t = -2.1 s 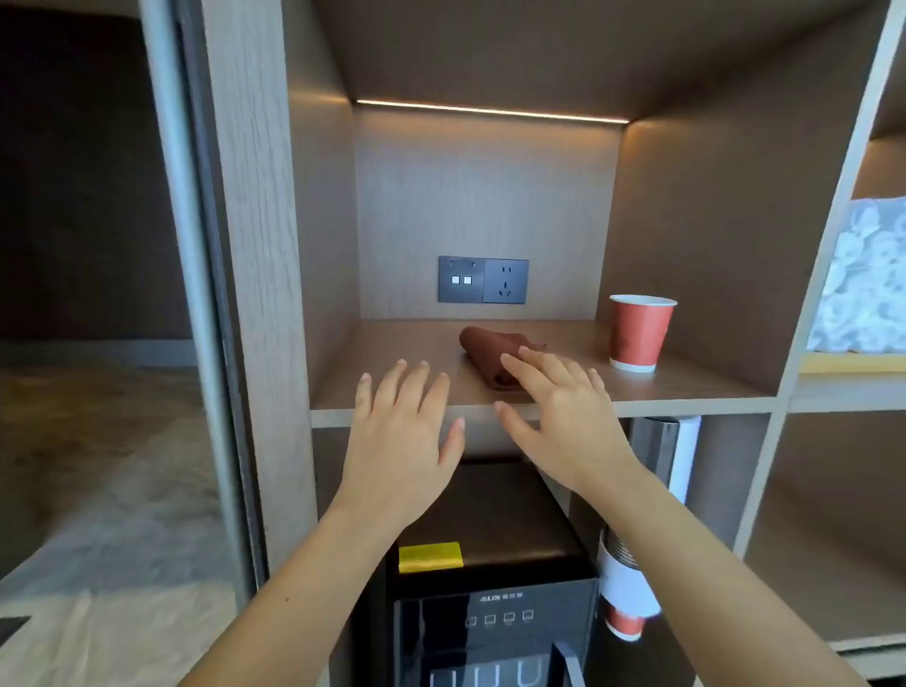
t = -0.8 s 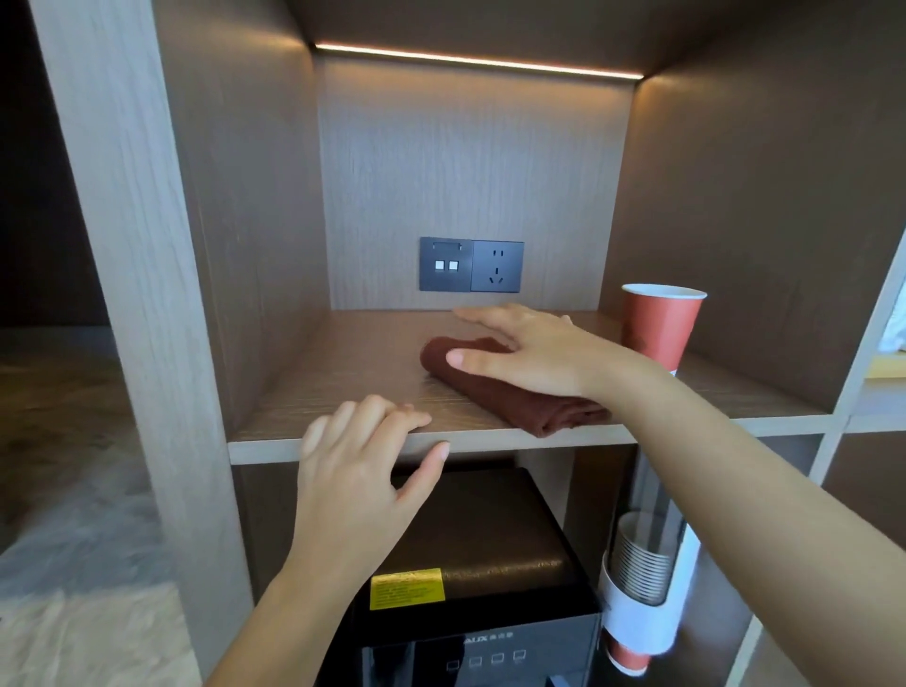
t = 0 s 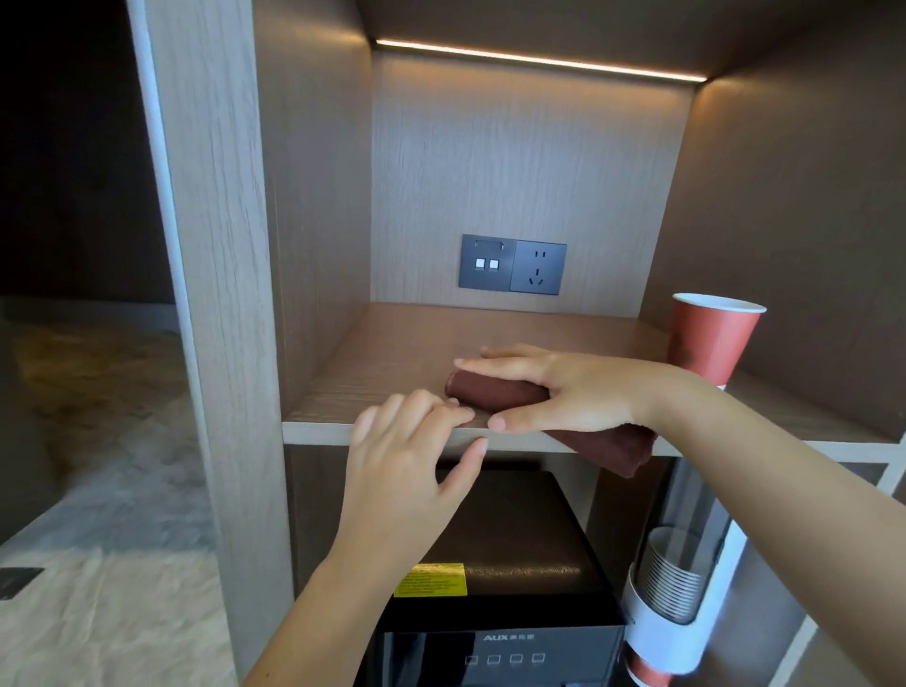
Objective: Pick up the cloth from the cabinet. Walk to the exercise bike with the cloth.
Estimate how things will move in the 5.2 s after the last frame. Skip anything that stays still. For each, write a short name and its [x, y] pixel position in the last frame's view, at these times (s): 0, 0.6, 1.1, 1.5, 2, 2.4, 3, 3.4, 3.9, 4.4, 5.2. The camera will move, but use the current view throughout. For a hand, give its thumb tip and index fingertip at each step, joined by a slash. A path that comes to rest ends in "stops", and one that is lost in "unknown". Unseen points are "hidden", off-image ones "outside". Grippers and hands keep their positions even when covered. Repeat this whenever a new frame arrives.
folded reddish-brown cloth: [552, 414] [547, 428] [489, 581] outside hidden hidden hidden hidden hidden hidden hidden
left hand: [481, 434]/[466, 421] [460, 452]/[457, 419] [344, 625]/[349, 569] outside unknown
right hand: [479, 418]/[447, 357] [497, 434]/[479, 382] [438, 557]/[432, 467] outside/[180, 628] unknown

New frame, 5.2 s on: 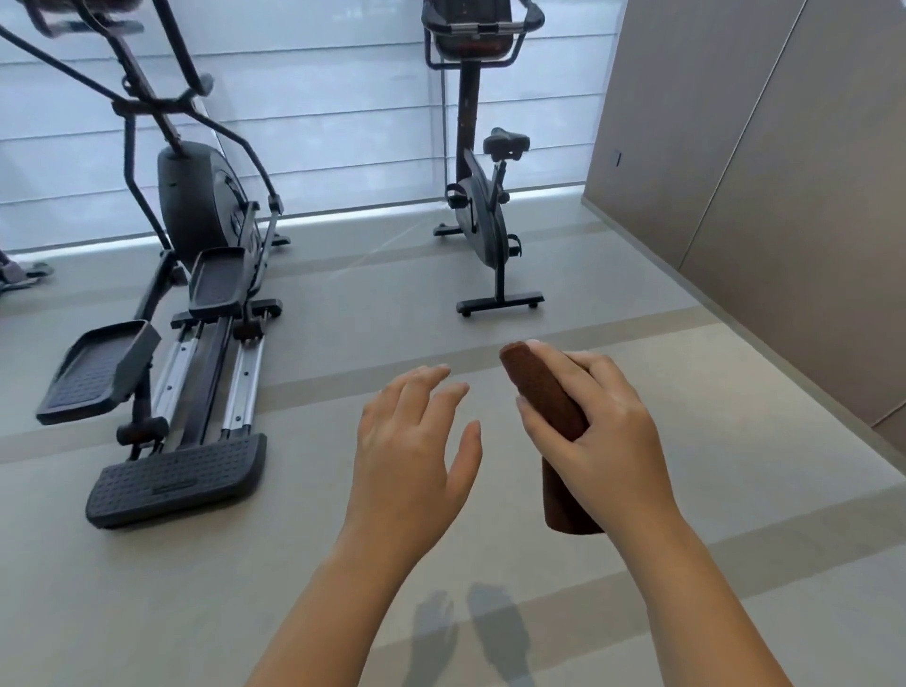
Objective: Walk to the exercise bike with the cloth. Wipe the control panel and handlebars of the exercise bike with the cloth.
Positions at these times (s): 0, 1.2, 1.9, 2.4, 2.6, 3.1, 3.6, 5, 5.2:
folded reddish-brown cloth: [562, 421] [417, 144] [436, 104] [409, 66] [415, 66] [433, 36] [443, 17] [432, 7] [433, 9]
left hand: [471, 420]/[460, 394] [386, 147]/[385, 146] [414, 106]/[413, 105] [393, 73]/[393, 73] [399, 73]/[399, 74] [417, 44]/[417, 43] [423, 26]/[422, 22] [424, 19]/[425, 14] [423, 19]/[425, 14]
right hand: [520, 402]/[529, 341] [405, 140]/[409, 122] [427, 103]/[430, 89] [401, 64]/[404, 55] [407, 65]/[409, 55] [426, 34]/[429, 25] [437, 12]/[442, 4] [427, 4]/outside [429, 10]/[427, 2]

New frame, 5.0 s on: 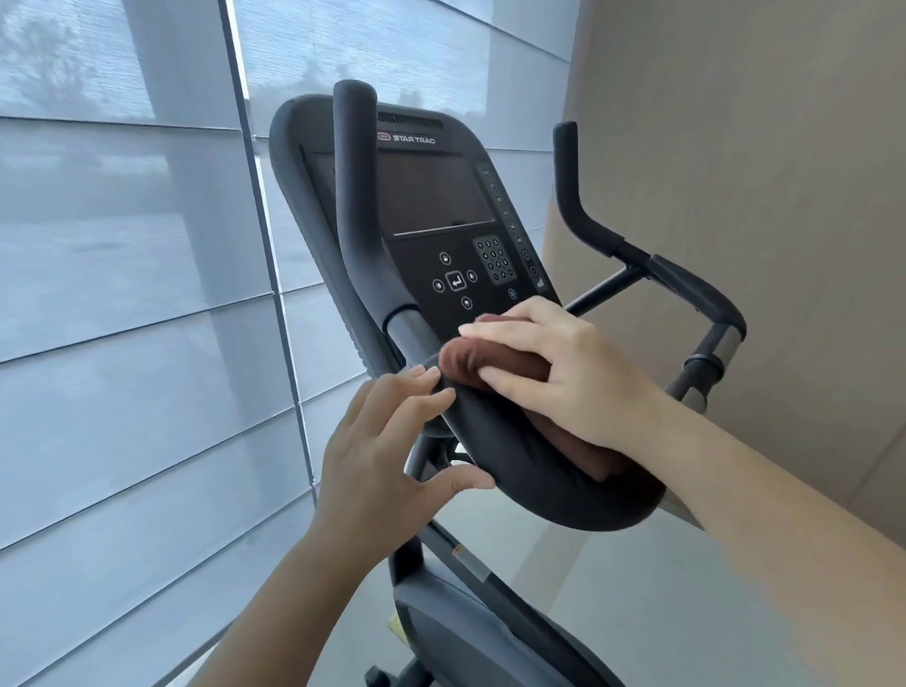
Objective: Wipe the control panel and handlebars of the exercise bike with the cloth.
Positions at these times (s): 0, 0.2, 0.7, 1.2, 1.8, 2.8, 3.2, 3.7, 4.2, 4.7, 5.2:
folded reddish-brown cloth: [535, 394] [584, 426] [599, 427] [564, 402] [521, 398] [502, 415] [539, 438] [576, 425] [426, 281] [411, 276] [430, 285]
left hand: [496, 463]/[442, 397] [497, 467]/[446, 400] [497, 480]/[447, 404] [501, 471]/[444, 401] [451, 428]/[421, 336] [448, 396]/[419, 337] [449, 398]/[420, 338] [436, 402]/[416, 326] [394, 329]/[344, 208] [371, 302]/[343, 176] [379, 310]/[345, 187]
right hand: [484, 368]/[459, 322] [532, 415]/[497, 371] [546, 421]/[509, 381] [511, 378]/[478, 334] [454, 380]/[441, 320] [451, 410]/[429, 367] [486, 439]/[462, 394] [510, 423]/[469, 375] [381, 247]/[372, 196] [373, 275]/[348, 232] [381, 283]/[354, 243]

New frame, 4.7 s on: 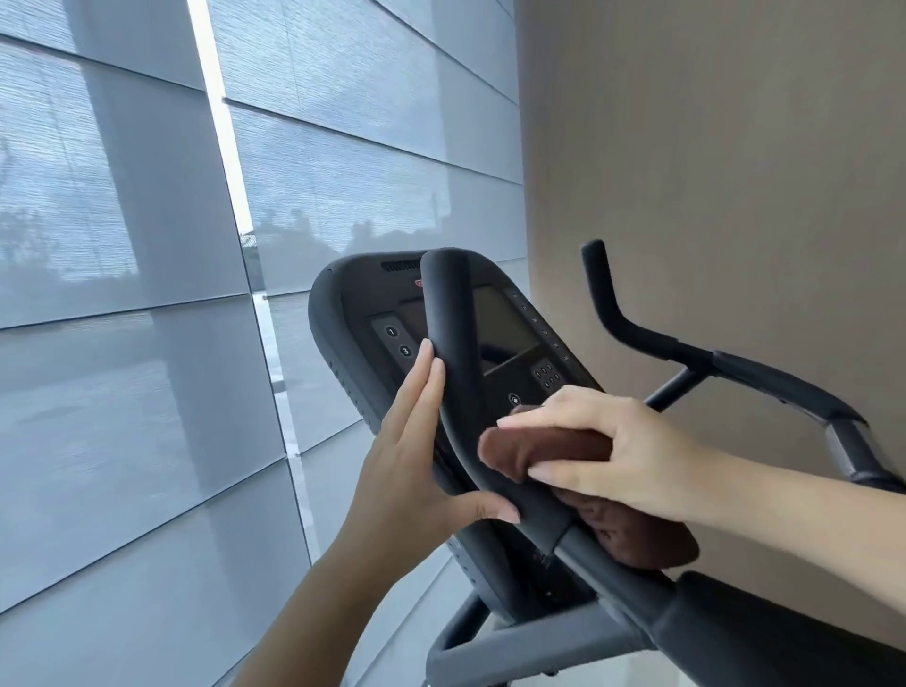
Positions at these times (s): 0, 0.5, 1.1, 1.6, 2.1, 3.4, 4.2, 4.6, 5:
folded reddish-brown cloth: [587, 477] [598, 477] [594, 474] [538, 413] [541, 420] [455, 378] [417, 427] [439, 449] [423, 347]
left hand: [530, 520]/[443, 352] [544, 529]/[451, 365] [559, 533]/[452, 373] [575, 521]/[457, 366] [557, 533]/[452, 380] [430, 434]/[430, 369] [409, 402]/[416, 392] [404, 409]/[415, 404] [400, 413]/[420, 404]
right hand: [522, 479]/[486, 429] [529, 485]/[486, 439] [530, 473]/[497, 426] [495, 402]/[476, 345] [481, 403]/[456, 346] [427, 362]/[405, 301] [419, 413]/[414, 359] [449, 443]/[438, 382] [422, 335]/[417, 287]

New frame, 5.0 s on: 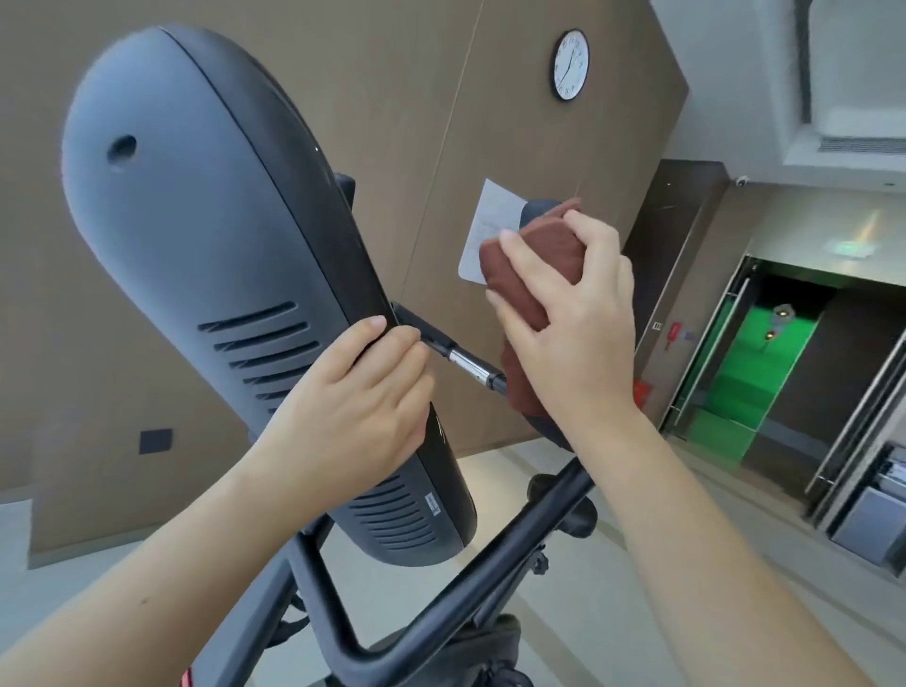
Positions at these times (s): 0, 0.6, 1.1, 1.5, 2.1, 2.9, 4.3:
folded reddish-brown cloth: [538, 300] [569, 336] [605, 472] [608, 440] [695, 470] [650, 451] [545, 399]
left hand: [415, 381]/[395, 366] [411, 388]/[395, 359] [442, 414]/[444, 375] [544, 422]/[543, 365] [644, 452]/[619, 417] [652, 443]/[622, 418] [628, 427]/[604, 417]
right hand: [502, 283]/[515, 225] [546, 300]/[567, 245] [579, 463]/[568, 428] [565, 415]/[565, 363] [658, 446]/[661, 410] [627, 432]/[628, 401] [546, 389]/[529, 383]

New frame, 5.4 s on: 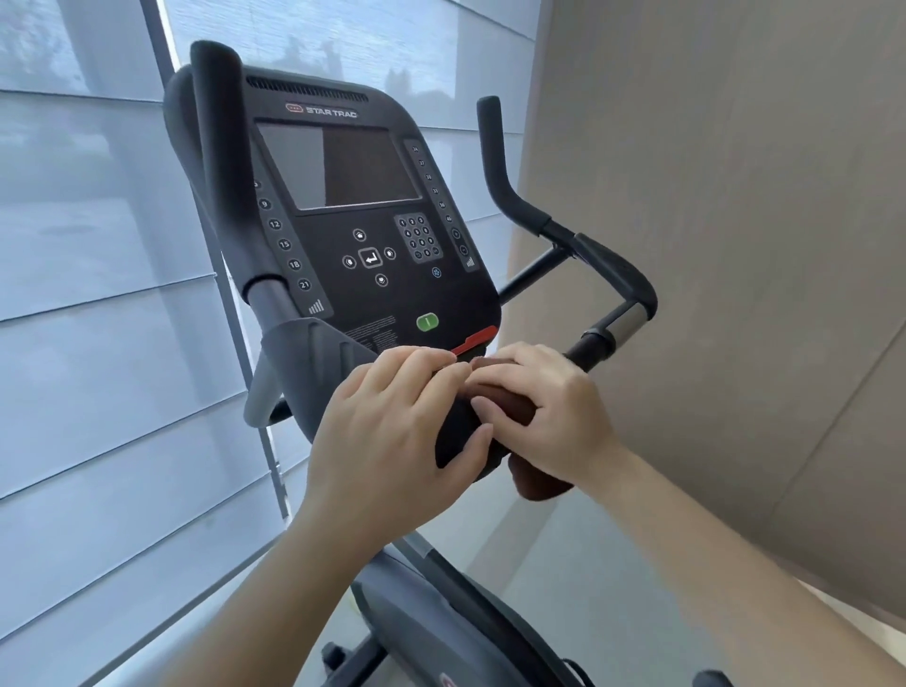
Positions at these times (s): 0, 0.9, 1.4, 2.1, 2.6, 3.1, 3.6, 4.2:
folded reddish-brown cloth: [517, 422] [523, 400] [511, 410] [579, 373] [616, 338] [620, 335] stops
left hand: [484, 414]/[464, 374] [484, 444]/[454, 430] [484, 455]/[453, 433] [493, 450]/[457, 432] [584, 394]/[574, 364] [567, 382]/[566, 366] [576, 380]/[565, 366] [577, 373]/[558, 362]
right hand: [470, 396]/[460, 384] [504, 398]/[504, 374] [498, 408]/[486, 387] [558, 349]/[533, 345] [599, 314]/[591, 309] [609, 312]/[598, 307] [619, 309]/[613, 298] [615, 329]/[611, 308]

